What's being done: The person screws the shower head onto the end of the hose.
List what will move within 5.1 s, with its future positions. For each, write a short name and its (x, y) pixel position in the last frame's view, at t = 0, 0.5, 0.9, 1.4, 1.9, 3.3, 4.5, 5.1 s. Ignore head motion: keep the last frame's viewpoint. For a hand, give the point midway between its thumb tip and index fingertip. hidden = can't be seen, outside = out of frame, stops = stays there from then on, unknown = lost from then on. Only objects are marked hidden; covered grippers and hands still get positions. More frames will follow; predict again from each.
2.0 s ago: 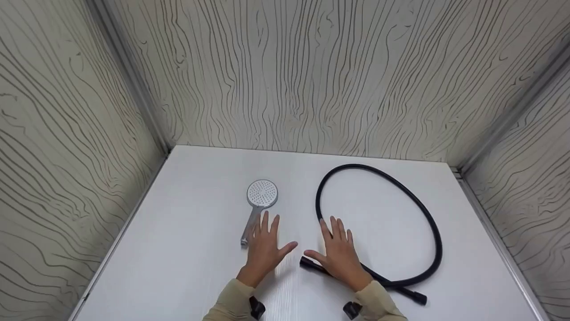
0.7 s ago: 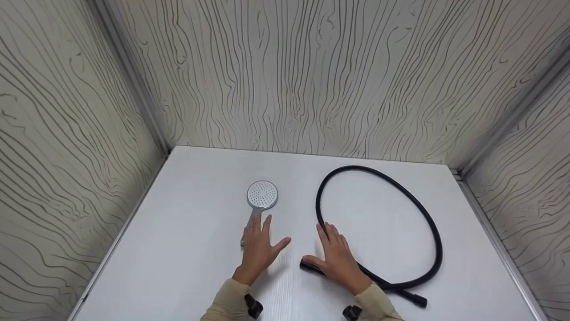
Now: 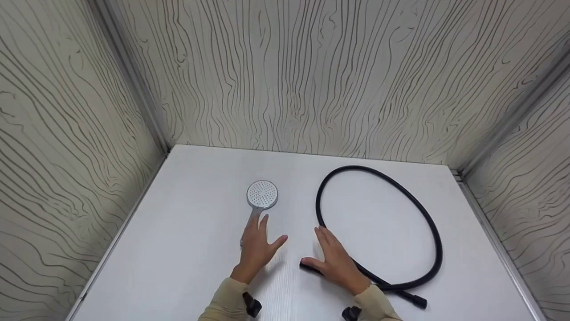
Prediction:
left hand: (284, 233) (282, 231) (280, 232) (279, 231) (275, 231) (262, 235) (267, 238) (268, 238)
right hand: (316, 251) (313, 250) (311, 252) (310, 256) (307, 262) (305, 273) (309, 276) (311, 278)

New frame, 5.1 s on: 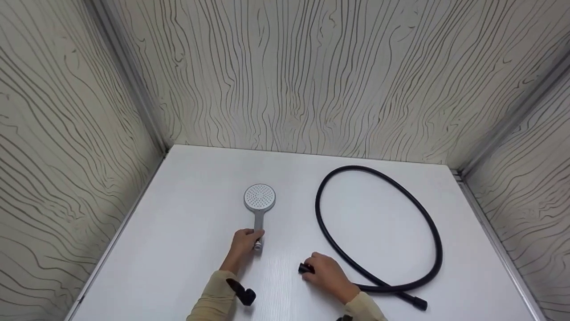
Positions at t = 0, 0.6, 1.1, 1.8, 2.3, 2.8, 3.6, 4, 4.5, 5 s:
left hand: (267, 240) (271, 240) (273, 238) (278, 240) (281, 239) (282, 239) stops
right hand: (310, 280) (311, 278) (310, 274) (310, 272) (310, 272) (309, 271) stops

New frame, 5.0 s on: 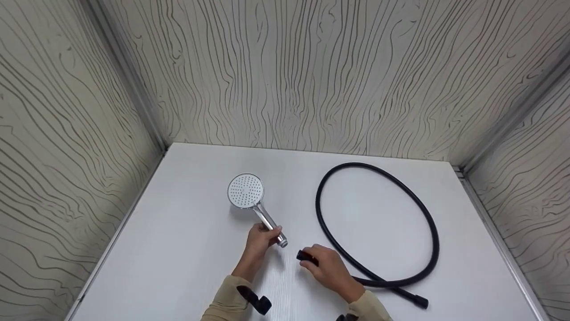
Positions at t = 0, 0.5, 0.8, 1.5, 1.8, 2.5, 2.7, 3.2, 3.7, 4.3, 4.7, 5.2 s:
chrome shower head: (255, 203) (256, 206) (257, 208) (260, 210) (259, 210) (258, 212) (261, 210) (256, 213) (257, 214) (254, 216) (254, 216) (256, 210)

